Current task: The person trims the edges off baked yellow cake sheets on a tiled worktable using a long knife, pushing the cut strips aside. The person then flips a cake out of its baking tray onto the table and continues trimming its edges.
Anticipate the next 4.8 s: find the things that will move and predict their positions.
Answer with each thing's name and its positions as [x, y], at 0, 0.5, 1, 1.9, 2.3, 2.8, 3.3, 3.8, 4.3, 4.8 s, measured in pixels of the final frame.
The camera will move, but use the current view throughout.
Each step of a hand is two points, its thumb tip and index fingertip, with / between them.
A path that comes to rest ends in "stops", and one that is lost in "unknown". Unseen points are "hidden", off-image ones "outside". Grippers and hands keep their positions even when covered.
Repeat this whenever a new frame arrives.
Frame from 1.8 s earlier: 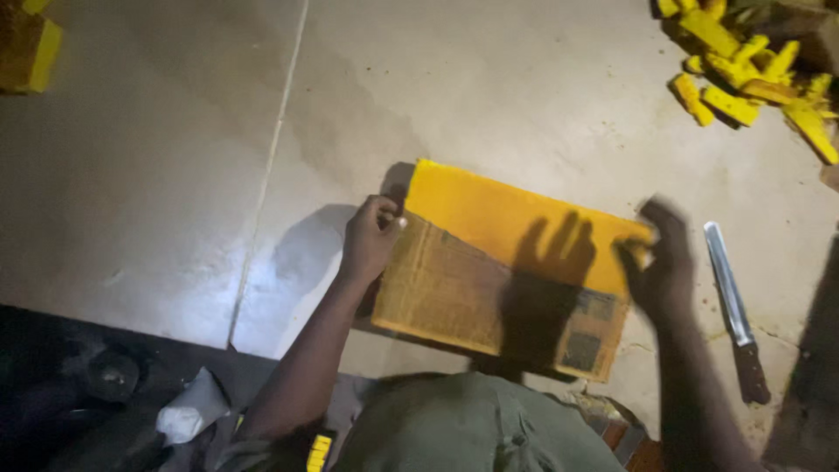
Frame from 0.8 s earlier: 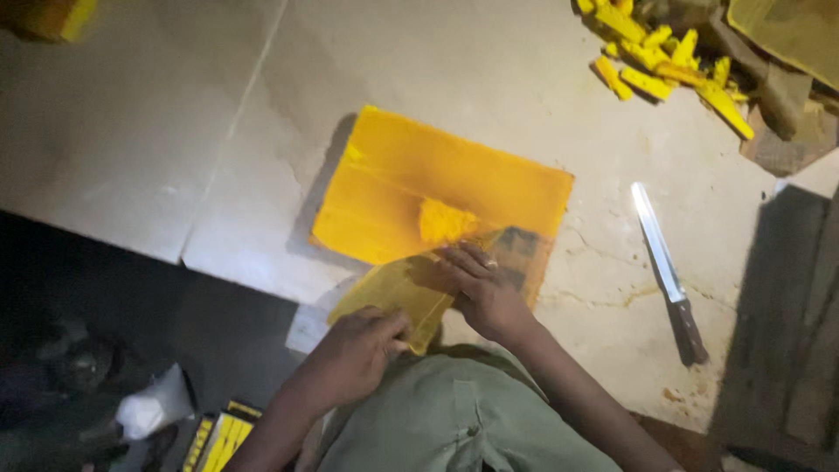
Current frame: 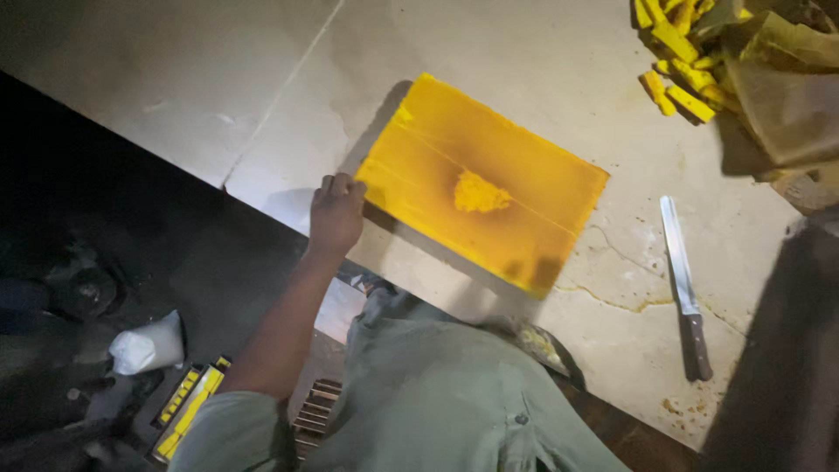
rectangular yellow cake sheet with brown crust: [480, 186] [480, 186] [480, 186] [472, 192] [485, 209] [511, 131] [505, 125] [510, 129] [509, 137] [466, 215]
left hand: [361, 203]/[362, 194] [357, 221]/[361, 217] [329, 190]/[306, 157] [297, 168]/[321, 159] [403, 169]/[438, 168] [433, 113]/[450, 98] [550, 295]/[545, 267] [413, 166]/[420, 137] [488, 84]/[491, 54] [427, 183]/[431, 146]
right hand: [759, 235]/[774, 223] [453, 280]/[454, 263] [577, 327]/[582, 319] [560, 287]/[553, 281] [581, 263]/[561, 278] [568, 227]/[557, 224] [546, 396]/[544, 386] [581, 238]/[593, 230] [571, 130]/[582, 126] [588, 245]/[611, 221]

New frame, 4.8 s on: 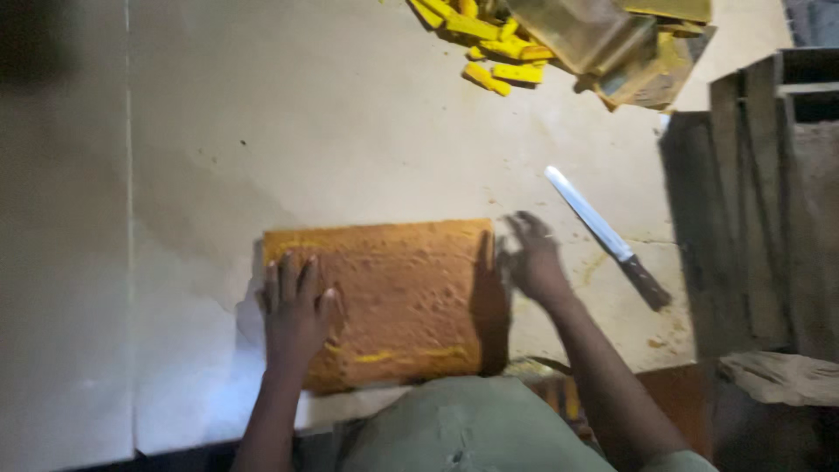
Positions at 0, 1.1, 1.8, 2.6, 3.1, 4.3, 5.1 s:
long knife with dark handle: [607, 237] [398, 258] [391, 259] [392, 280] [413, 380] [335, 266] [350, 389]
left hand: [333, 295]/[312, 260] [316, 381]/[283, 314] [357, 380]/[350, 320] [383, 366]/[376, 314] [384, 371]/[376, 315] [322, 382]/[301, 323] [327, 381]/[297, 316]
right hand: [506, 251]/[512, 219] [386, 322]/[414, 285] [379, 312]/[402, 290] [376, 320]/[400, 293] [414, 420]/[426, 390] [326, 315]/[337, 300] [348, 418]/[363, 386]

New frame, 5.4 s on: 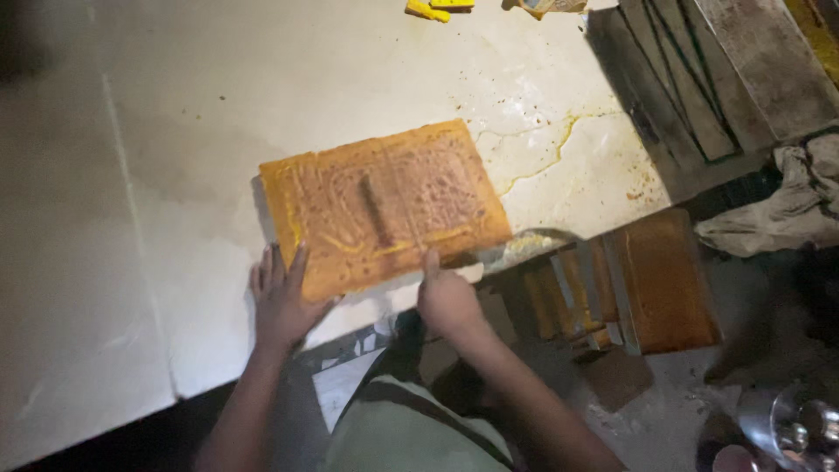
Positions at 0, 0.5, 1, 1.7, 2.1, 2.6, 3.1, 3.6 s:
rectangular yellow cake sheet with brown crust: [384, 210] [384, 210] [384, 210] [384, 210] [384, 206] [477, 166] [546, 118] [546, 118]
long knife with dark handle: [416, 233] [425, 166] [424, 156] [470, 262] [483, 256] [601, 283] [493, 240] [292, 251]
left hand: [340, 299]/[303, 241] [362, 311]/[338, 242] [437, 268]/[419, 214] [447, 260]/[430, 202] [391, 253]/[383, 217] [432, 198]/[401, 161] [421, 168]/[406, 151] [234, 319]/[206, 322]
right hand: [428, 286]/[435, 255] [442, 212]/[445, 195] [421, 205]/[435, 188] [476, 303]/[483, 275] [482, 311]/[490, 281] [561, 329]/[586, 320] [551, 255]/[544, 236] [345, 228]/[328, 224]

